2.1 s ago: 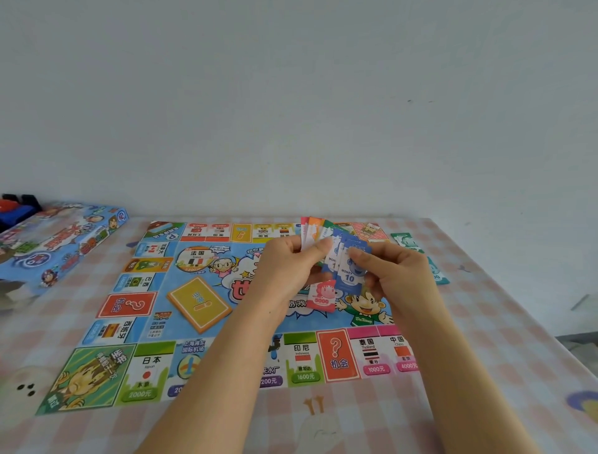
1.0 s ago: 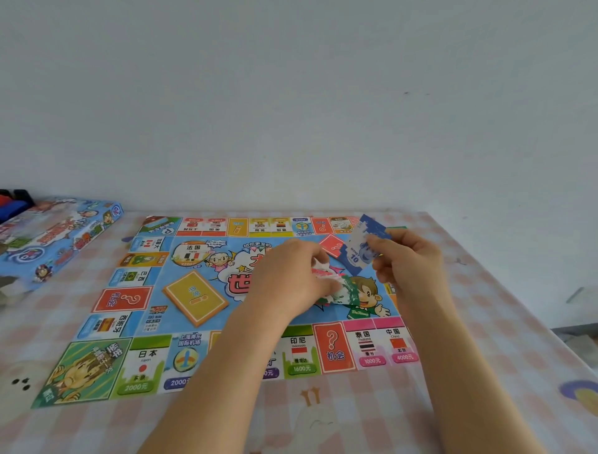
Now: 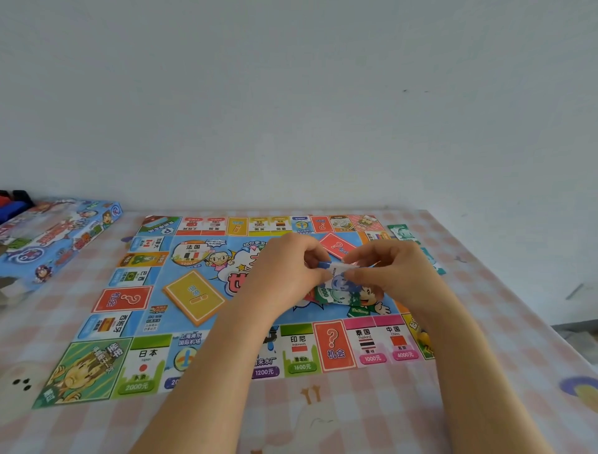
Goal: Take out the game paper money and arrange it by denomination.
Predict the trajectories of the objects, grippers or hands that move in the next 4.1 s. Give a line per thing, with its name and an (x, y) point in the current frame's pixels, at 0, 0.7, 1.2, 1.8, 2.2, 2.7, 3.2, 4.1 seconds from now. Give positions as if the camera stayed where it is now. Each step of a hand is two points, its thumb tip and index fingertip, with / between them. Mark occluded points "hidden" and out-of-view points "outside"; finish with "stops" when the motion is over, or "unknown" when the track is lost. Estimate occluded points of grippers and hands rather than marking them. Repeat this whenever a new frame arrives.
blue 10 banknotes: (338, 275) (342, 271) (346, 230) (339, 246) (335, 235) (438, 256) (460, 294) (459, 297)
left hand: (333, 269)/(332, 259) (337, 258)/(338, 258) (330, 238)/(329, 234) (331, 234)/(331, 235) (324, 228)/(325, 229) (378, 229)/(383, 231) (396, 239)/(405, 245) (333, 229)/(337, 230)
right hand: (343, 272)/(344, 262) (343, 270)/(344, 266) (353, 243)/(348, 246) (350, 251)/(346, 253) (342, 236)/(344, 238) (443, 255)/(448, 260) (463, 293)/(468, 292) (456, 270)/(439, 270)

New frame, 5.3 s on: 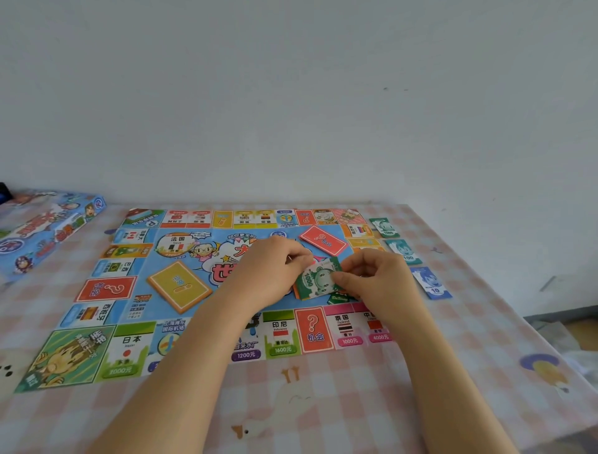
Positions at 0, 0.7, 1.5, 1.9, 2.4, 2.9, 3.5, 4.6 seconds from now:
green 1000 banknotes: (320, 279) (320, 279) (330, 260) (334, 258) (335, 255) (333, 254) (343, 252) (341, 246)
yellow banknotes: hidden hidden hidden hidden hidden (313, 241) (313, 234) (306, 277)
orange and pink banknotes: (315, 262) (309, 265) (310, 251) (309, 243) (308, 239) (297, 238) (282, 235) (287, 286)
left hand: (316, 254)/(317, 248) (320, 290)/(313, 252) (329, 280)/(315, 256) (326, 271)/(312, 246) (321, 257)/(315, 243) (329, 266)/(309, 236) (323, 250)/(315, 241) (330, 253)/(326, 244)
right hand: (329, 272)/(339, 270) (326, 273)/(331, 261) (333, 251)/(339, 260) (336, 252)/(340, 261) (339, 256)/(338, 255) (331, 251)/(338, 265) (342, 250)/(351, 262) (344, 243)/(345, 258)

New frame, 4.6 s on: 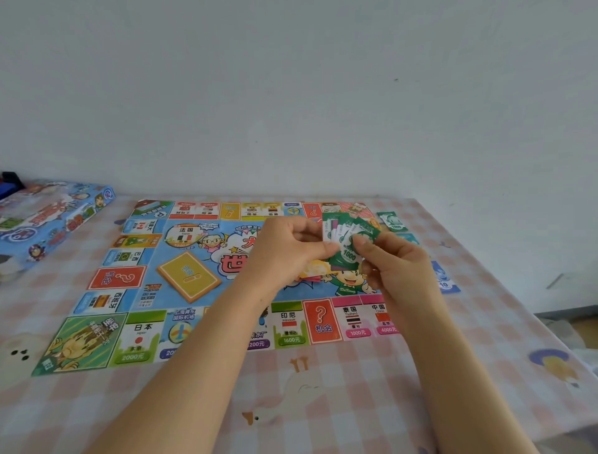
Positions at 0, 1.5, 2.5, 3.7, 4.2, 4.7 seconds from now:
green 1000 banknotes: (349, 239) (344, 248) (361, 246) stops
purple 500 banknote: (333, 229) (321, 235) (327, 234) (335, 249) (292, 218) (304, 256)
left hand: (339, 245)/(335, 236) (324, 223)/(324, 231) (317, 216)/(325, 223) (331, 235)/(331, 231) (283, 214)/(281, 205) (298, 240)/(296, 235)
right hand: (353, 236)/(353, 251) (343, 243)/(354, 257) (357, 239)/(359, 249) (346, 241)/(344, 249) (357, 237)/(359, 241) (360, 240)/(371, 214)

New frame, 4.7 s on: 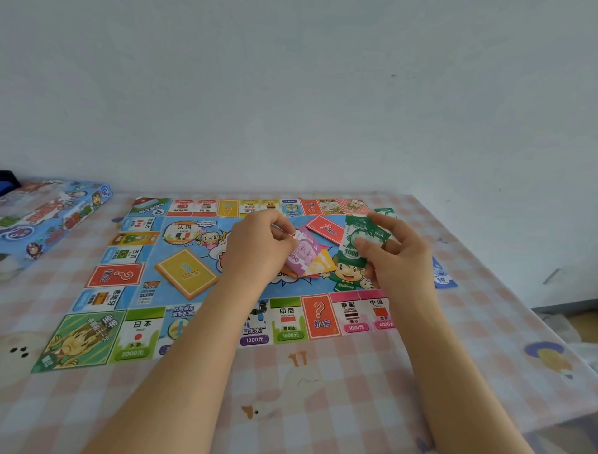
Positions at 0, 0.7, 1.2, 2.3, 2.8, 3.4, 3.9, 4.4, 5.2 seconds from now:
green 1000 banknotes: (361, 241) (361, 240) (342, 254) (341, 263) (335, 254) (331, 243) (337, 221) (399, 204) (389, 214)
purple 500 banknote: (302, 252) (282, 239) hidden hidden hidden hidden hidden hidden (270, 254)
left hand: (296, 237)/(294, 231) (273, 224)/(274, 219) (325, 239)/(328, 234) (339, 250)/(344, 241) (332, 244)/(329, 244) (317, 231)/(322, 242) (324, 214)/(325, 224) (364, 192)/(367, 188) (372, 211)/(378, 208)
right hand: (357, 236)/(368, 210) (360, 235)/(376, 216) (337, 247)/(339, 248) (356, 234)/(348, 220) (343, 244)/(343, 245) (351, 237)/(341, 234) (353, 229)/(354, 231) (411, 204)/(414, 204) (401, 213)/(403, 213)

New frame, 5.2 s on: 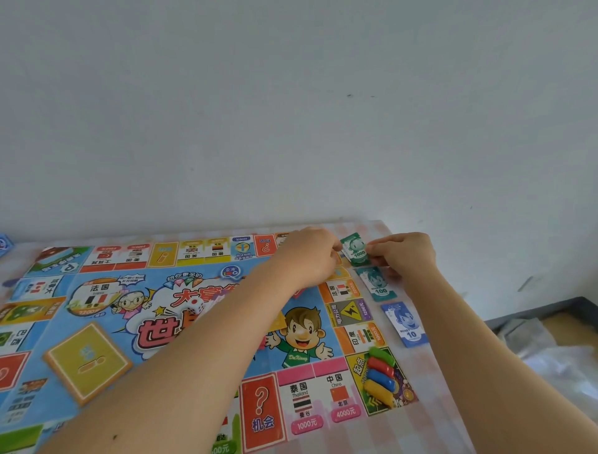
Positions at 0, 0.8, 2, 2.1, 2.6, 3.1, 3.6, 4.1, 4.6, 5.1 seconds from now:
green 1000 banknotes: (354, 249) (353, 248) (355, 244) (359, 239) (359, 239) (361, 239) (359, 239) (357, 237) (358, 233) (361, 248)
left hand: (334, 249)/(342, 243) (334, 259)/(346, 252) (321, 239)/(337, 227) (320, 228)/(323, 210) (352, 231)/(353, 238) (351, 230)/(348, 247) (351, 229)/(350, 239) (343, 230)/(339, 233) (348, 229)/(343, 239) (345, 233)/(341, 235)
right hand: (367, 247)/(369, 248) (348, 258)/(372, 249) (350, 256)/(367, 244) (355, 252)/(365, 239) (363, 243)/(365, 236) (364, 242)/(365, 234) (366, 243)/(365, 238) (367, 235)/(359, 235) (367, 233)/(360, 232) (369, 244)/(368, 246)

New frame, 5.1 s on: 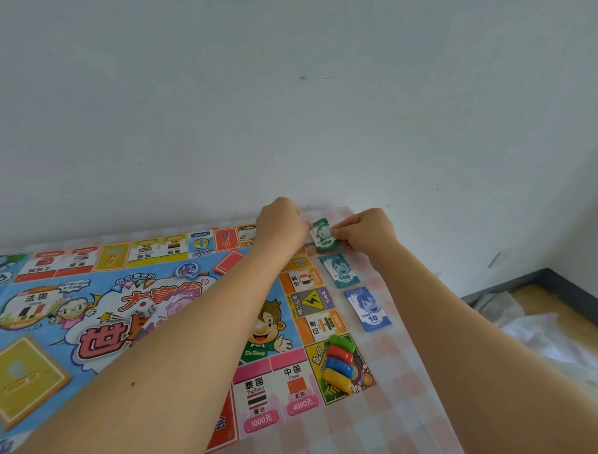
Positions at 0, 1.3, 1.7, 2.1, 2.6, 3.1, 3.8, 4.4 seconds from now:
green 1000 banknotes: (323, 235) (305, 248) stops
yellow banknotes: hidden (228, 305) (238, 297) (235, 286) (204, 266) (204, 326) (196, 330) (187, 299)
left hand: (308, 221)/(302, 223) (154, 298)/(164, 283) (158, 289)/(170, 278) (187, 296)/(189, 259) (173, 287)/(173, 286) (174, 328)/(169, 307) (167, 350)/(168, 320) (149, 302)/(141, 292)
right hand: (333, 231)/(332, 233) (202, 325)/(233, 293) (221, 302)/(231, 286) (218, 290)/(214, 266) (196, 291)/(197, 281) (181, 333)/(178, 325) (169, 348)/(171, 355) (174, 319)/(177, 304)

